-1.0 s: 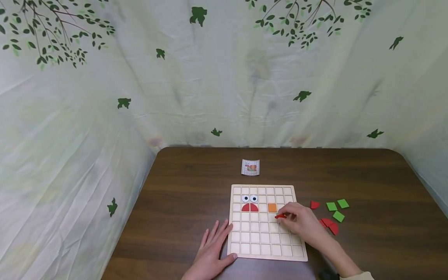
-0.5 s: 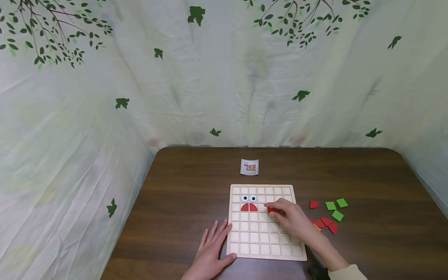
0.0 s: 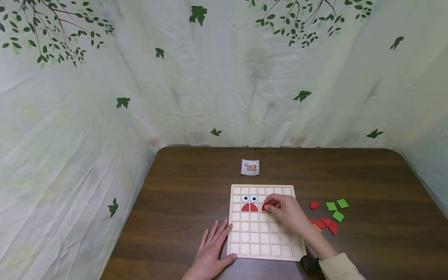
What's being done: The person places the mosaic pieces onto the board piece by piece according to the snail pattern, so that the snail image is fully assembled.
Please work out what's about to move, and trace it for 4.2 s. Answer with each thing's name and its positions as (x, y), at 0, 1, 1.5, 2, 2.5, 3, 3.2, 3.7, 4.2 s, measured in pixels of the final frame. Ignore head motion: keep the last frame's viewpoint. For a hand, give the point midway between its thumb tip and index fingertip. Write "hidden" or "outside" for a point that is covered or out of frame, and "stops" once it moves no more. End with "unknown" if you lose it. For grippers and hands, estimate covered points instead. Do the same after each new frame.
right hand: (257, 207) (256, 208) (270, 212) (287, 215) (301, 219) (304, 222) (304, 223) (306, 224) (310, 225)

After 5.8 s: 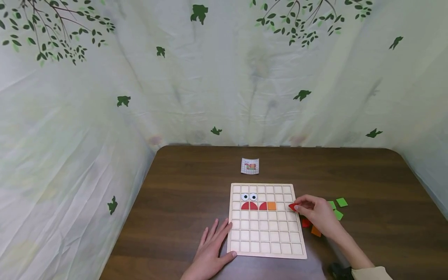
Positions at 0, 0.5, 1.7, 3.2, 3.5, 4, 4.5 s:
red quarter-circle tile: (293, 206) (282, 205) stops
green square tile: (332, 205) (332, 205) (332, 205) (330, 205) (329, 205) (324, 206) (308, 208)
right hand: (287, 206) (276, 204) (276, 206) (323, 205) (321, 206) (314, 208) (298, 209)

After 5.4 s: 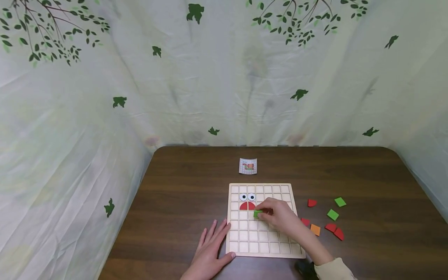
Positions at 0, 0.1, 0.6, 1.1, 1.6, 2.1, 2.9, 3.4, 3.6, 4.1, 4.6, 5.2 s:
red quarter-circle tile: (306, 222) (306, 222) (306, 222) (306, 222) hidden hidden (305, 222) (305, 219) (302, 218) (281, 218) (260, 221) (252, 224)
right hand: (249, 214) (247, 214) (245, 214) (246, 215) (259, 211) (282, 214) (295, 225) (296, 219) (293, 217) (274, 220) (255, 223) (245, 225)

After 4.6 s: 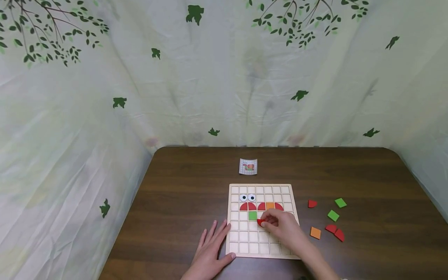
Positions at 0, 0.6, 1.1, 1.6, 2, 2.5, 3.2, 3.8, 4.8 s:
orange square tile: (316, 233) (316, 233) (316, 233) (316, 233) (316, 232) (316, 232) (309, 228) (279, 220) (271, 216)
right hand: (255, 224) (245, 226) (247, 226) (264, 228) (287, 228) (305, 232) (300, 227) (272, 220) (265, 218)

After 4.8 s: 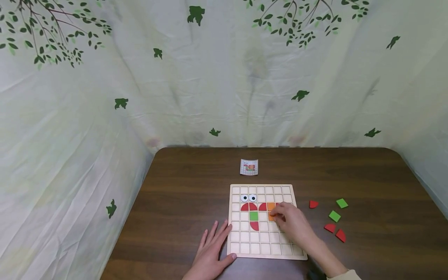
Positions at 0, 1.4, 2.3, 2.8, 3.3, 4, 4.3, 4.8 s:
red quarter-circle tile: (314, 204) (314, 203) (299, 207) (284, 213) (281, 214) stops
right hand: (266, 218) (304, 204) (289, 208) (276, 215) (273, 216) (285, 212) (304, 211) (323, 213)

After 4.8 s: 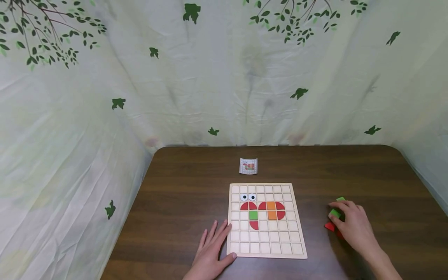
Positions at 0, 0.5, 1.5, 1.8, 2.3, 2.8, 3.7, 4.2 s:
green square tile: (335, 213) (335, 212) (326, 212) (312, 211) (290, 214) (275, 218) (263, 223) (262, 224)
right hand: (323, 212) (322, 213) (316, 213) (304, 211) (284, 212) (268, 218) (256, 223) (257, 224)

